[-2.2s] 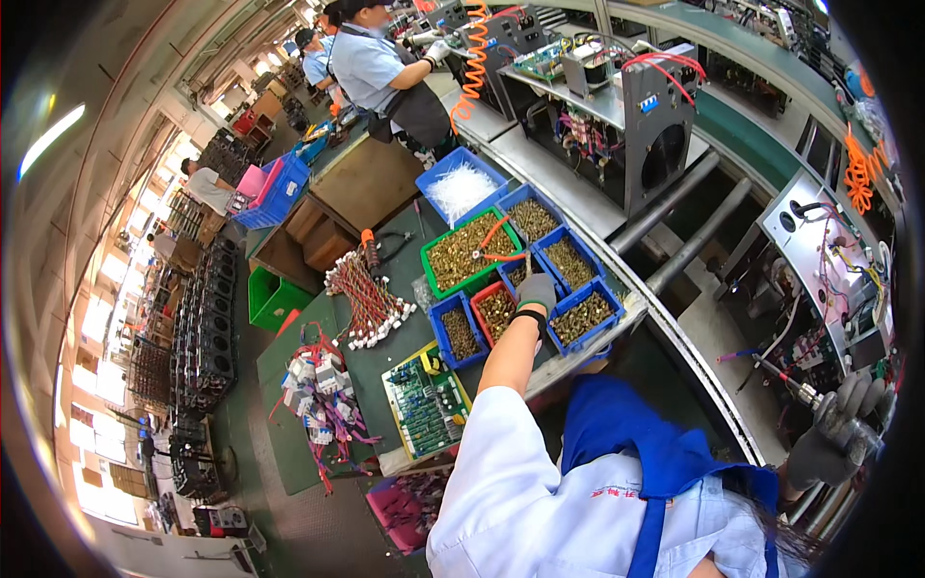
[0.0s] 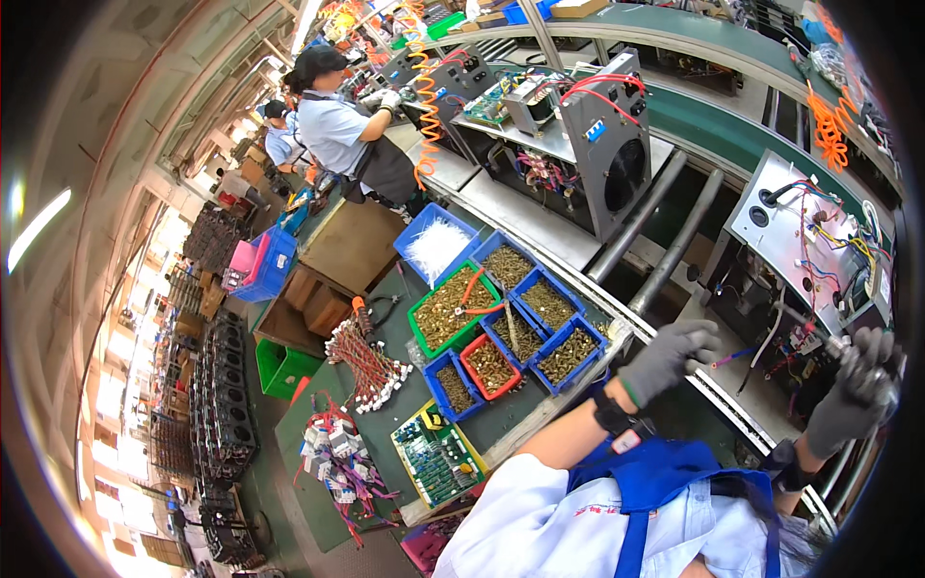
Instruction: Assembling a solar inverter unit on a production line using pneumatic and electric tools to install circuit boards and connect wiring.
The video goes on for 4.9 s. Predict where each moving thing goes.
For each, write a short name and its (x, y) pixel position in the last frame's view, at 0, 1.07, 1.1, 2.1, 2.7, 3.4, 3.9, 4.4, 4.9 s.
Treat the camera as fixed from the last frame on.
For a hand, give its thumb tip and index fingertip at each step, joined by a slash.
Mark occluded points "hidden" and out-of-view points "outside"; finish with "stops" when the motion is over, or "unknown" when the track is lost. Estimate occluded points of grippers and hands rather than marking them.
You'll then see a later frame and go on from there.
inverter chassis with transformer: (802, 260) (802, 260) (802, 260) (846, 306) (861, 311) (874, 327) stops

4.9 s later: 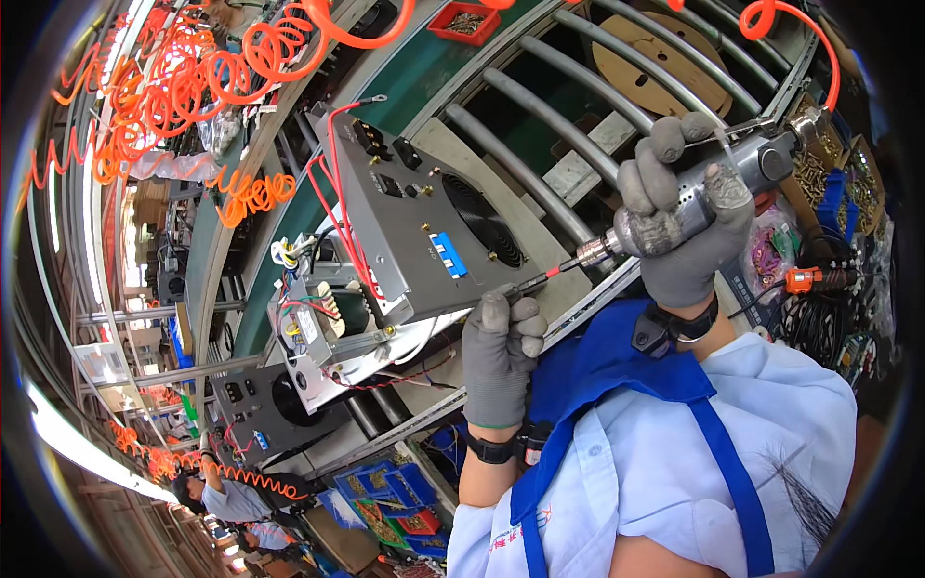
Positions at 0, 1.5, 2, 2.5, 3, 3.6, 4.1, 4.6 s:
silver pneumatic screwdriver: (694, 201) (675, 185) (638, 160) (639, 147) (609, 88) (571, 89) (564, 87) (424, 161)
inverter chassis with transformer: (387, 263) (387, 263) (389, 262) (389, 266) (388, 266) (384, 269) (386, 270) (391, 291)
small brass screw: (503, 296) (464, 281) (461, 284) (457, 288) (456, 293) (456, 293) (456, 293) hidden
left hand: (484, 296)/(517, 288) (416, 327)/(379, 300) (396, 271)/(375, 261) (384, 280)/(372, 265) (360, 288)/(360, 256) (360, 299)/(357, 267) (366, 288)/(361, 265) (394, 322)/(360, 302)
right hand: (743, 186)/(694, 123) (679, 156)/(651, 123) (649, 153)/(619, 129) (636, 144)/(611, 126) (620, 89)/(587, 72) (593, 89)/(560, 82) (584, 86)/(555, 82) (610, 86)/(584, 73)

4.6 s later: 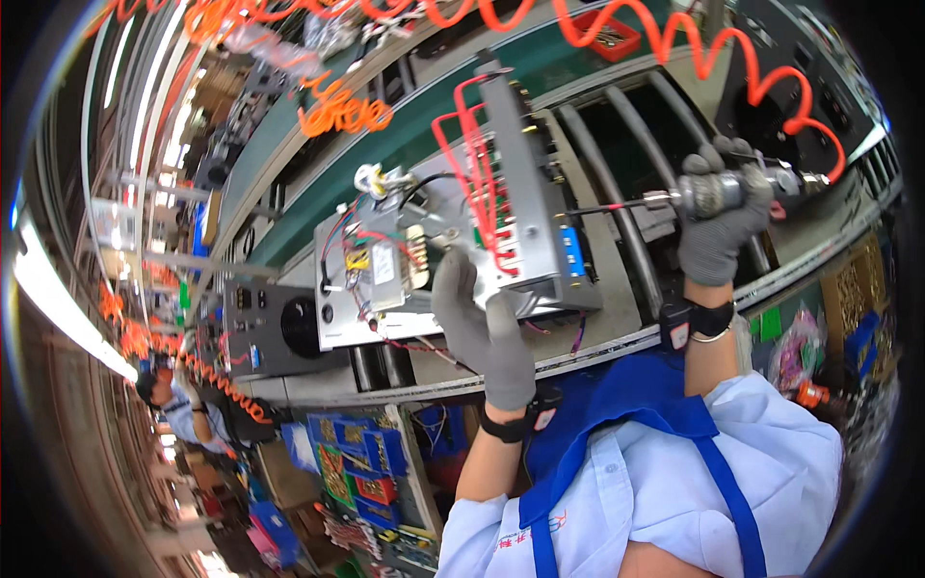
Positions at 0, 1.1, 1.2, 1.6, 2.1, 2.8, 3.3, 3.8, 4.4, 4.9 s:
silver pneumatic screwdriver: (730, 189) (571, 349) (563, 344) (563, 361) stops
inverter chassis with transformer: (455, 253) (455, 253) (455, 253) (468, 255) (482, 264) (424, 277) stops
red and black twisted wire: (419, 342) (419, 342) (419, 342) (419, 342) (419, 342) (419, 342) (419, 342) (419, 342) (321, 302) (244, 290)
black-sleeved multicolor cable: (327, 253) (327, 253) (327, 253) (327, 253) (327, 253) (305, 272) (360, 306) (321, 309) stops
yellow and blue wire bundle: (357, 264) (357, 264) (357, 264) (357, 264) (357, 264) (329, 297) (422, 221) (384, 233) (316, 275) (316, 275)
left hand: (487, 294)/(455, 261) (369, 377)/(367, 370) (366, 367)/(358, 359) (369, 322)/(358, 312) (377, 364)/(366, 347) (312, 296)/(320, 277) (371, 324)/(372, 314) (293, 313)/(310, 330) (350, 241)/(352, 209) (251, 238)/(252, 227)
right hand: (752, 166)/(735, 144) (626, 336)/(655, 314) (624, 333)/(651, 307) (623, 332)/(653, 302) (629, 331)/(655, 300) (375, 284)/(343, 262) (441, 182)/(455, 143) (411, 197)/(415, 179) (358, 333)/(367, 318) (307, 295)/(326, 277)

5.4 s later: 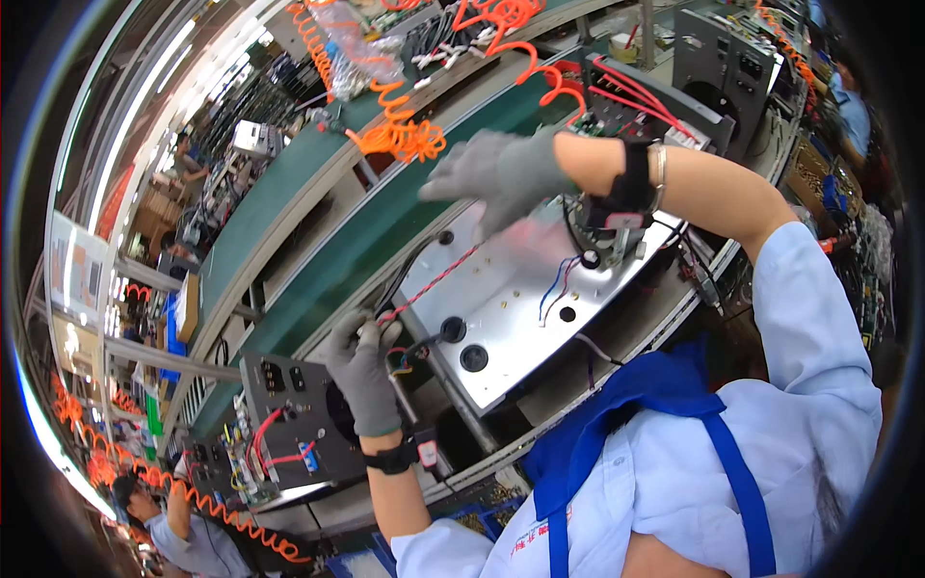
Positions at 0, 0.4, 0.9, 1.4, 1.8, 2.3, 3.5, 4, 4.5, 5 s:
red and black twisted wire: (441, 276) (419, 291) (439, 264) (479, 244) (489, 233) (492, 244) (472, 261) stops
left hand: (370, 323)/(365, 311) (380, 317)/(376, 310) (466, 301)/(425, 266) unknown
right hand: (493, 228)/(436, 192) (450, 271)/(444, 261) (469, 240)/(464, 231) (531, 191)/(530, 176) (542, 111)/(538, 107) (571, 197)/(551, 167) (617, 400)/(598, 395) (612, 504)/(595, 499) (610, 552)/(592, 548) outside

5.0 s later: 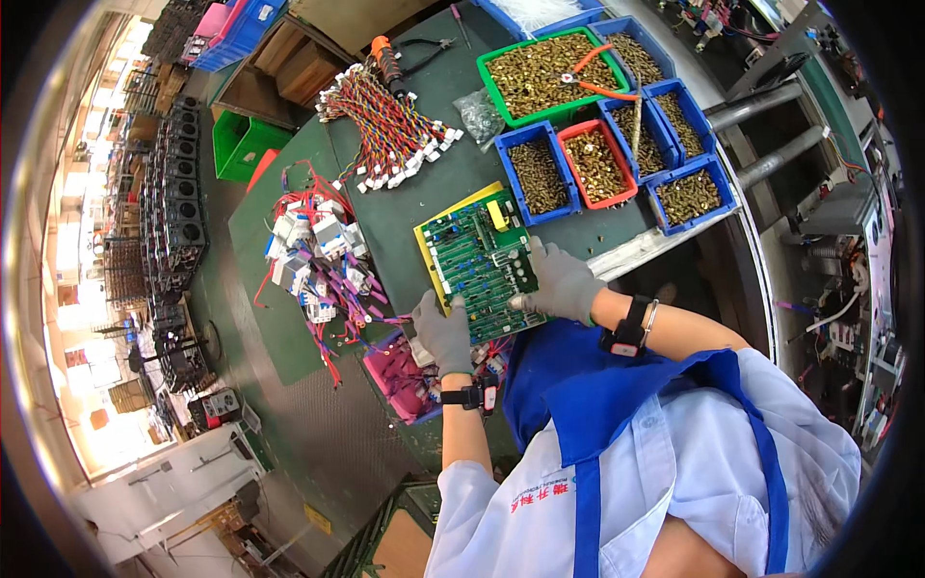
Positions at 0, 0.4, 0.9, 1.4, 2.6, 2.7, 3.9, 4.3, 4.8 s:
large green circuit board: (483, 269) (485, 269) (479, 274) (569, 242) (799, 313) (798, 308) (881, 293) hidden (880, 260)
left hand: (457, 299)/(430, 293) (464, 290)/(453, 292) (456, 290)/(445, 283) (515, 279)/(512, 250) (813, 263)/(820, 208) (815, 258)/(821, 204) (848, 288)/(850, 273) unknown
right hand: (517, 303)/(540, 241) (519, 298)/(540, 244) (521, 297)/(535, 249) (617, 273)/(618, 199) (823, 362)/(818, 317) (825, 355)/(818, 316) (889, 346)/(892, 322) unknown

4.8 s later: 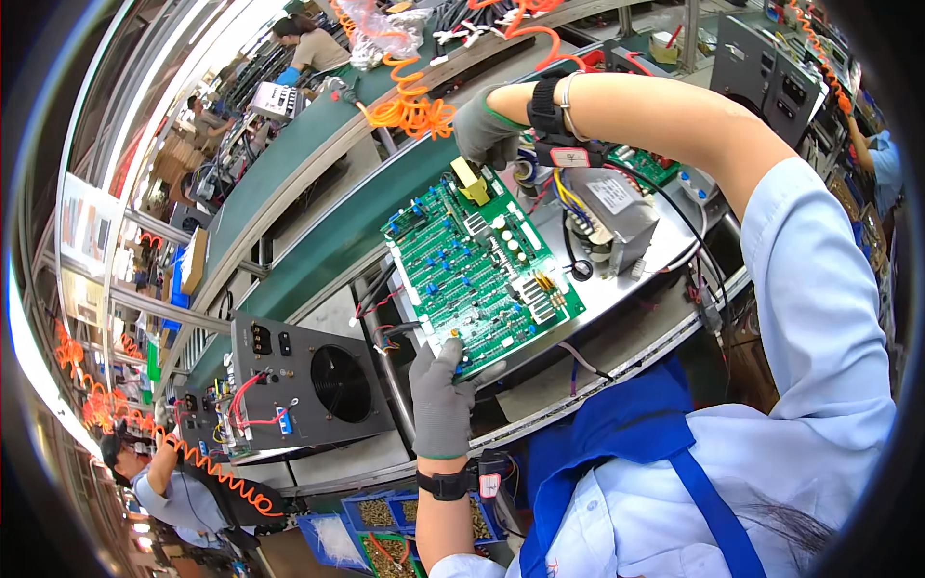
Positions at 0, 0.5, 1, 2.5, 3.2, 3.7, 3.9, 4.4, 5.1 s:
left hand: (451, 343)/(462, 327) (467, 322)/(479, 305) (469, 334)/(474, 322) (489, 378)/(470, 369) (490, 375)/(471, 366) (490, 375)/(475, 368) (488, 374)/(474, 368) (474, 421)/(440, 415) (438, 498)/(431, 498)
right hand: (475, 162)/(483, 165) (514, 168)/(511, 167) (505, 186)/(509, 181) (510, 179)/(502, 177) (514, 170)/(503, 172) (514, 169)/(502, 172) (517, 167)/(505, 169) (488, 129)/(481, 126) (591, 313)/(570, 282)

